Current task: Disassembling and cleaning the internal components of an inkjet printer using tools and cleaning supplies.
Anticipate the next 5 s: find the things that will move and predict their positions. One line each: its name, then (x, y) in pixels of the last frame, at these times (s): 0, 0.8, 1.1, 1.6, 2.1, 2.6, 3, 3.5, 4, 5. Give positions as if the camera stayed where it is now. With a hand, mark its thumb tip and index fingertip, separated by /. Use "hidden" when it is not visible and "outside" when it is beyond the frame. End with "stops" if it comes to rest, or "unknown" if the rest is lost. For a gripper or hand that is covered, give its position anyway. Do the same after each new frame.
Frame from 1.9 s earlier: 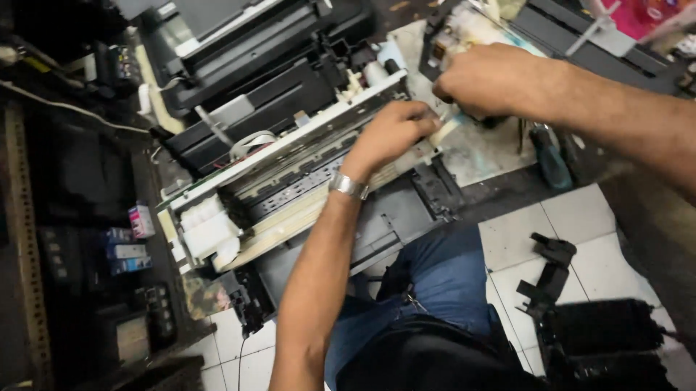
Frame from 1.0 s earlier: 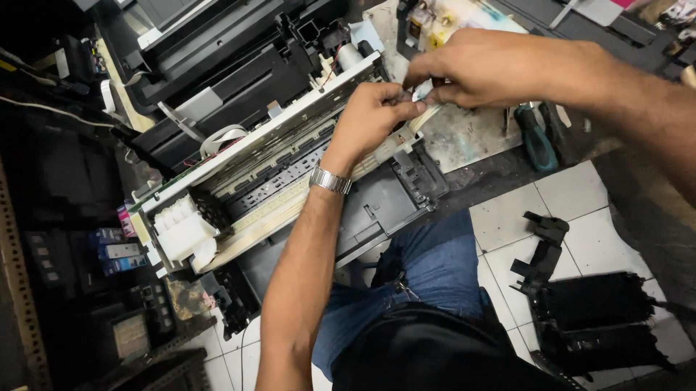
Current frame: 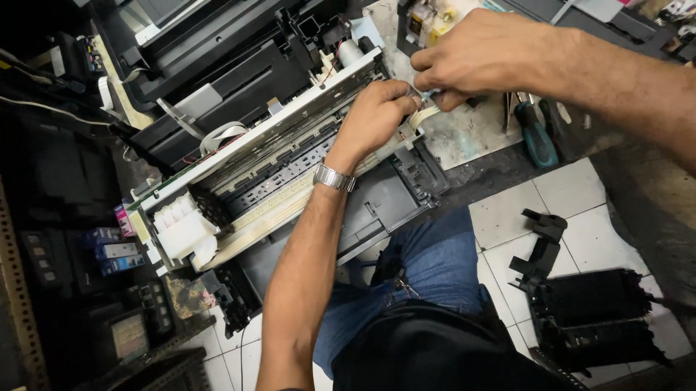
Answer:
small blue-stained tissue wad: (426, 91) (417, 86) (429, 89) (438, 74) (448, 58) (458, 41) (476, 53) (450, 79) (438, 96) (449, 79)
ribbon of thin ink tubes: (422, 112) (422, 108) (422, 110) (424, 110) (430, 108) (436, 93) (440, 93) (436, 98) (423, 108) (433, 100)
left hand: (414, 106)/(397, 115) (426, 98)/(398, 115) (420, 97)/(401, 114) (421, 101)/(410, 114) (422, 104)/(403, 119) (421, 105)/(417, 104) (425, 106)/(424, 106) (433, 106)/(430, 108) (427, 108)/(422, 99) (425, 114)/(418, 109)
right hand: (444, 108)/(442, 81) (424, 104)/(439, 80) (431, 106)/(433, 93) (449, 110)/(423, 88) (469, 64)/(462, 61) (466, 59)/(451, 27) (483, 70)/(465, 44) (470, 90)/(442, 62) (443, 112)/(444, 93) (460, 98)/(443, 83)

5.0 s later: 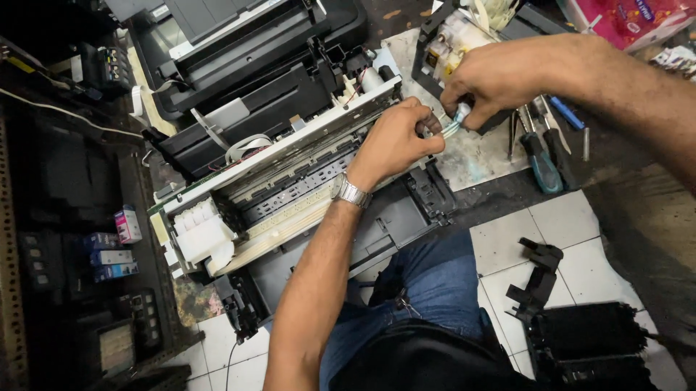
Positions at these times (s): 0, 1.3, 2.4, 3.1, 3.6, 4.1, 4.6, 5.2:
small blue-stained tissue wad: (461, 113) (454, 120) (443, 117) (462, 116) hidden hidden hidden hidden
left hand: (438, 142)/(431, 138) (435, 141)/(429, 142) (437, 135)/(432, 135) (438, 139)/(431, 141) (446, 131)/(425, 138) stops
right hand: (470, 130)/(455, 116) (470, 132)/(458, 111) (454, 133)/(440, 109) (478, 125)/(463, 105) (471, 131)/(465, 112) (474, 130)/(461, 110) (462, 124)/(453, 107) (479, 110)/(459, 103)

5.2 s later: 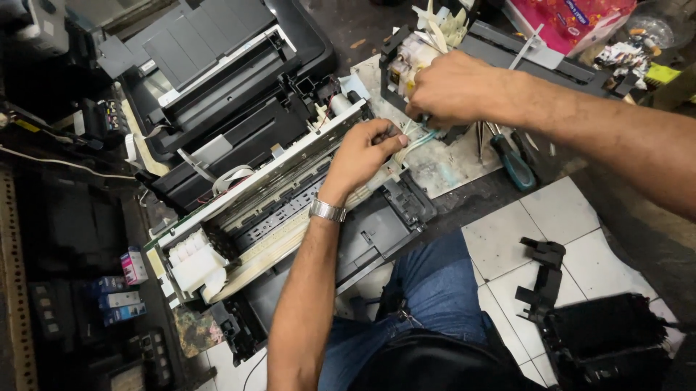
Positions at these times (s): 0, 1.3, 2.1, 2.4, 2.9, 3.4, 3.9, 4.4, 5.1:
small blue-stained tissue wad: hidden (425, 120) (418, 132) (424, 128) (415, 131) (419, 106) (425, 109) (422, 121) (420, 135)
right hand: (441, 118)/(422, 114) (432, 133)/(415, 109) (425, 153)/(411, 130) (435, 146)/(423, 128) (422, 150)/(413, 129) (418, 123)/(406, 100) (421, 116)/(426, 101) (427, 137)/(422, 111) (427, 148)/(417, 128)

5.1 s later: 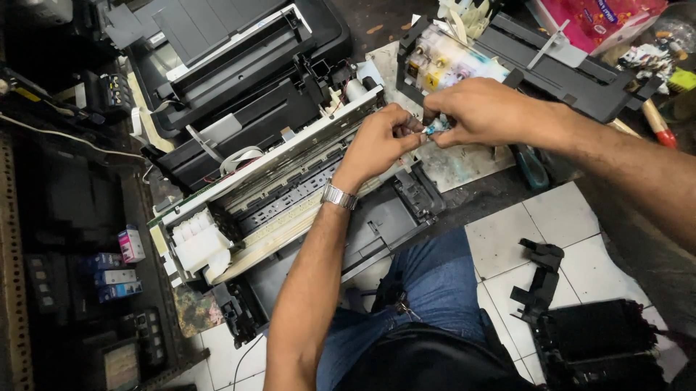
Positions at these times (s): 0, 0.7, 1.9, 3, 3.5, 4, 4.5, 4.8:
small blue-stained tissue wad: (435, 127) (433, 125) hidden (451, 119) (428, 137) (435, 137) (429, 134) (437, 133)
ribbon of thin ink tubes: (422, 137) (422, 135) (432, 132) (433, 128) (420, 137) (423, 129) stops
left hand: (421, 137)/(420, 132) (423, 137)/(407, 143) (424, 145)/(418, 146) (422, 139)/(421, 139) stops
right hand: (442, 141)/(433, 120) (439, 142)/(438, 120) (457, 106)/(467, 110) (459, 134)/(445, 106) (437, 144)/(434, 133) stops

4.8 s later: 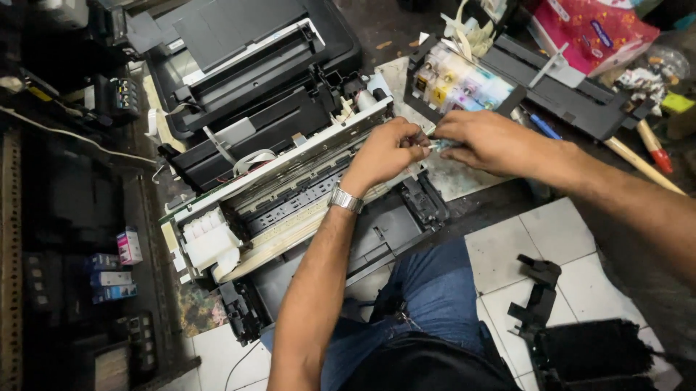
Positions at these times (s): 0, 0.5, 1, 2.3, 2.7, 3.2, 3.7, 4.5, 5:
small blue-stained tissue wad: (443, 144) (438, 144) (441, 124) (438, 146) (438, 146) (438, 150) hidden hidden hidden
ribbon of thin ink tubes: (430, 142) (426, 142) (432, 139) (430, 139) (429, 140) (430, 138) (427, 139) (436, 142) (442, 134)
left hand: (424, 155)/(425, 146) (423, 154)/(423, 148) (423, 153)/(426, 146) (425, 153)/(426, 146) (425, 153)/(427, 146) (426, 153)/(427, 147) (425, 156)/(425, 151) (431, 158)/(428, 158) (445, 150)/(429, 151)
right hand: (443, 157)/(442, 143) (440, 142)/(435, 138) (448, 130)/(450, 127) (441, 151)/(438, 135) (436, 153)/(438, 141) (438, 162)/(450, 146) (439, 148)/(451, 138) (466, 136)/(460, 120) (462, 122)/(469, 123)

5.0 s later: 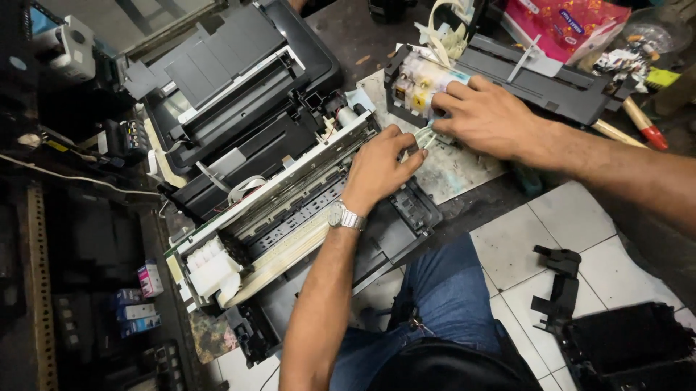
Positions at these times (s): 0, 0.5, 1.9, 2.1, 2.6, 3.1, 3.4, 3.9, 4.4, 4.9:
small blue-stained tissue wad: hidden hidden (469, 172) (457, 167) (445, 134) (436, 132) (432, 131) (430, 130) (428, 129) (450, 111)
left hand: (427, 156)/(413, 158) (420, 157)/(420, 154) (419, 139)/(425, 125) (439, 157)/(438, 137) (425, 153)/(418, 154) (429, 147)/(424, 152) (413, 149)/(413, 159) (421, 149)/(420, 151) (422, 152)/(417, 155) (412, 153)/(411, 159)
right hand: (442, 126)/(449, 126) (432, 140)/(447, 134) (472, 177)/(476, 174) (457, 174)/(465, 166) (454, 142)/(454, 136) (435, 134)/(440, 136) (444, 136)/(448, 130) (430, 146)/(432, 141) (433, 135)/(447, 134) (450, 120)/(462, 105)

